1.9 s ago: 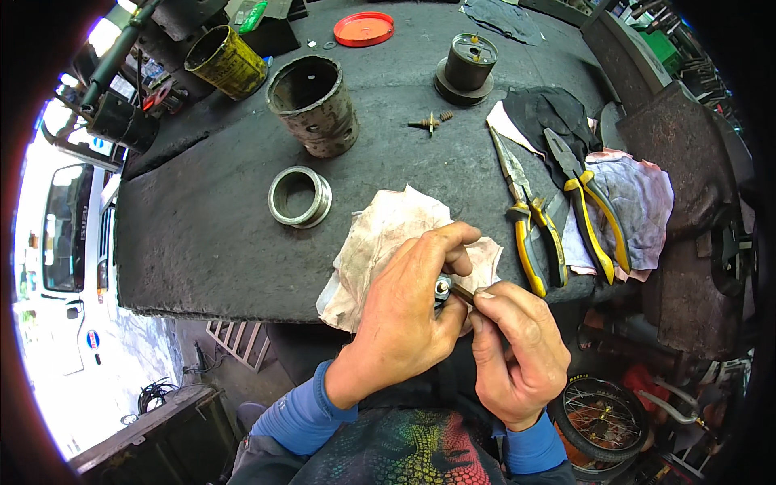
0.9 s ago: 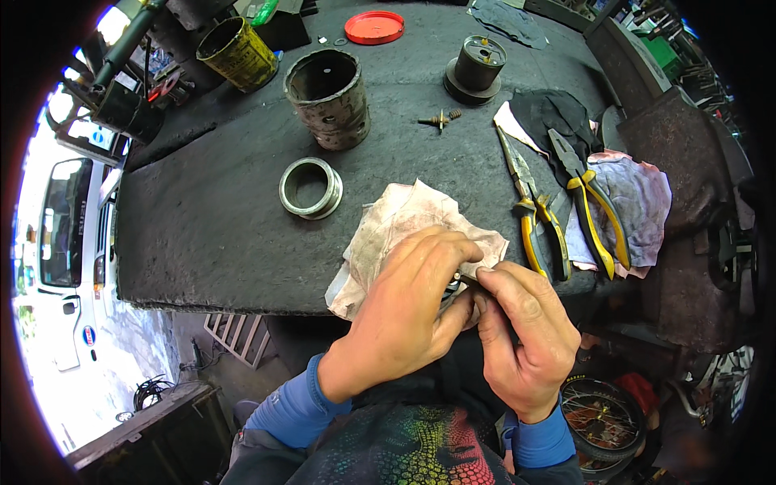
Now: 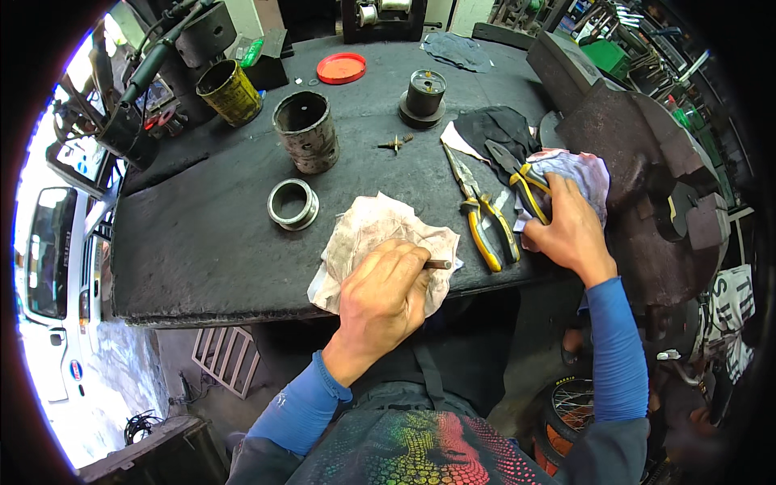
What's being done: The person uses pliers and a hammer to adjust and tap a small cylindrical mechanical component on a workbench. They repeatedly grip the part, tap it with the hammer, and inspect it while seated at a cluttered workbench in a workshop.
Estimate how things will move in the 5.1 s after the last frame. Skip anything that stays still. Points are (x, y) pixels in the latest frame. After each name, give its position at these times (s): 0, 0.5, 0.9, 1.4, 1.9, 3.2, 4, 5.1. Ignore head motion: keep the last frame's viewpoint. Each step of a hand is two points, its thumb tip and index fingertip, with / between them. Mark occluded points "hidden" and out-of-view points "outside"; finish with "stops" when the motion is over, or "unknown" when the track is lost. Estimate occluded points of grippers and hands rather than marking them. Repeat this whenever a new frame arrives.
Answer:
yellow-and-black combination pliers: (524, 179) (511, 313) (589, 374) (473, 315) (475, 336) (524, 275) (516, 236) (498, 232)
thin brown metal punch: (436, 264) (440, 267) (441, 268) (435, 273) (435, 282) (430, 266) stops
left hand: (420, 270)/(424, 259) (422, 270)/(428, 260) (418, 277)/(428, 255) (414, 273)/(423, 261) (410, 284)/(421, 263) (412, 267)/(416, 253) (411, 275)/(401, 222) (413, 278)/(409, 232)
right hand: (535, 222)/(550, 176) (458, 342)/(524, 288) (493, 365)/(567, 315) (436, 352)/(502, 295) (438, 363)/(491, 314) (459, 312)/(503, 262) (454, 290)/(489, 236) (451, 287)/(478, 222)

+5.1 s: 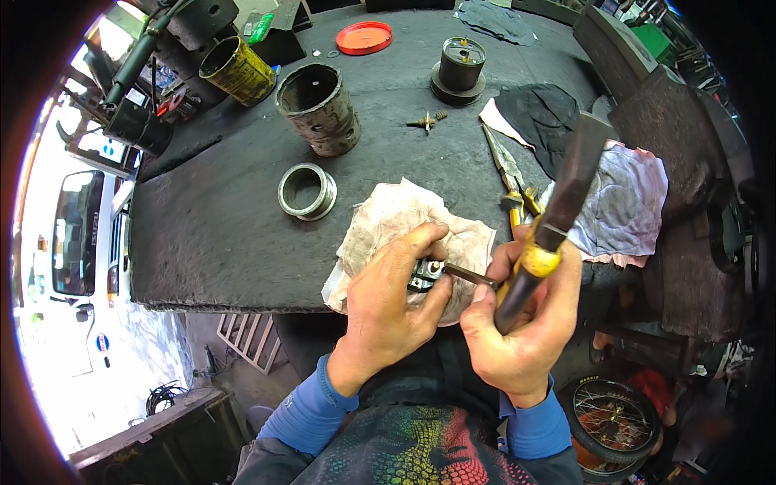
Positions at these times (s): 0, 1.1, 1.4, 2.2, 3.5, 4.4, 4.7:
yellow-and-black combination pliers: (547, 242) (548, 230) (526, 217) (568, 348) (550, 339) (483, 309) (486, 316)
left hand: (444, 277)/(441, 227) (449, 279)/(447, 229) (461, 280)/(463, 252) (444, 268)/(455, 260) (436, 274)/(450, 262) (435, 262)/(443, 250) (438, 262)/(444, 252)
right hand: (484, 296)/(523, 224) (481, 287)/(517, 221) (478, 287)/(504, 213) (505, 358)/(584, 306) (471, 376)/(551, 324) (446, 355)/(502, 295) (453, 347)/(504, 293)

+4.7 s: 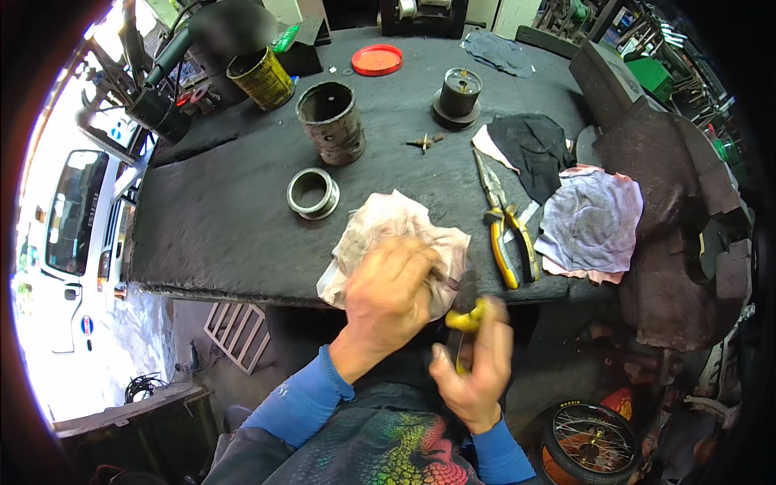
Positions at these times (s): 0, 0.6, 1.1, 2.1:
yellow-and-black combination pliers: (464, 320) (534, 366) (519, 343) (573, 231)
thin brown metal punch: (446, 280) (442, 269) (445, 256) hidden
left hand: (423, 267)/(429, 257) (424, 261)/(429, 255) (420, 261)/(427, 250) (399, 266)/(400, 241)
right hand: (433, 348)/(482, 299) (435, 361)/(503, 312) (445, 368)/(542, 317) (512, 274)/(535, 237)

